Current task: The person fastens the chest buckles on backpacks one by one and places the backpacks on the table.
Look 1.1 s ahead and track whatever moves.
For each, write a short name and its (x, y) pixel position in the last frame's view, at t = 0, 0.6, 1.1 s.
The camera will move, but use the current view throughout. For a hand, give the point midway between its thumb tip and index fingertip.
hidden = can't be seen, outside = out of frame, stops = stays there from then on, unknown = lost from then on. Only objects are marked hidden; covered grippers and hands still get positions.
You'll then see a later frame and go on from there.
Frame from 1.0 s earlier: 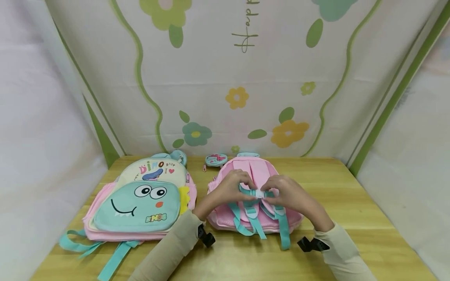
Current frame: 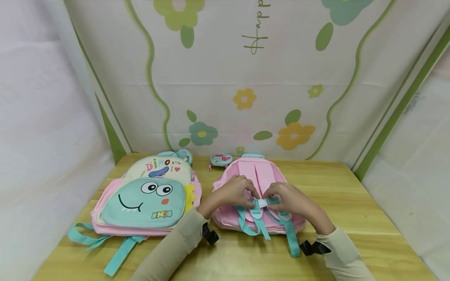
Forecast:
left hand: (257, 205) (253, 193) (233, 175)
right hand: (266, 206) (260, 201) (243, 182)

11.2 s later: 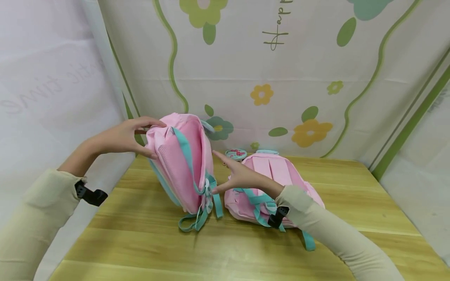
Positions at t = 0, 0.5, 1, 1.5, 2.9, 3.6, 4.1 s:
pink backpack with teal dinosaur pocket: (181, 163) (176, 163) (173, 166) (172, 167) (182, 179) (184, 182) (184, 182)
left hand: (159, 141) (149, 142) (143, 146) (141, 150) (144, 177) (145, 186) (147, 188)
right hand: (211, 170) (211, 186) (205, 191) (205, 192) (211, 196) (210, 198) unknown

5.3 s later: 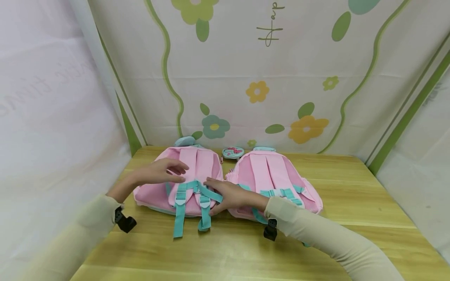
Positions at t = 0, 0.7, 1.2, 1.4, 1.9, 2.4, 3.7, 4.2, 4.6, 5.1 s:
left hand: (184, 176) (198, 185) (201, 182) (201, 183) (199, 188) (197, 188) (192, 188) (189, 187) (186, 184) (184, 183)
right hand: (205, 198) (205, 199) (205, 198) (205, 199) (205, 199) (204, 199) (201, 193) (201, 190) (197, 189) (192, 190)

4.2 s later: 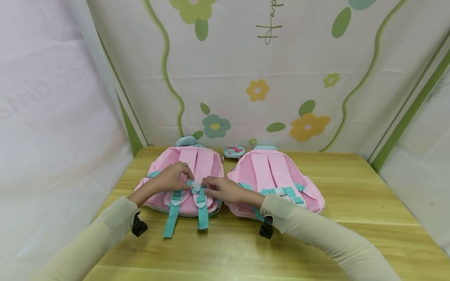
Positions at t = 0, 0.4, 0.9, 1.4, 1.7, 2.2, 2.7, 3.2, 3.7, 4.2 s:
right hand: (202, 190) (198, 188) (193, 190) (190, 190) (189, 192) (188, 195) (187, 195) (187, 194) (189, 188) (194, 185)

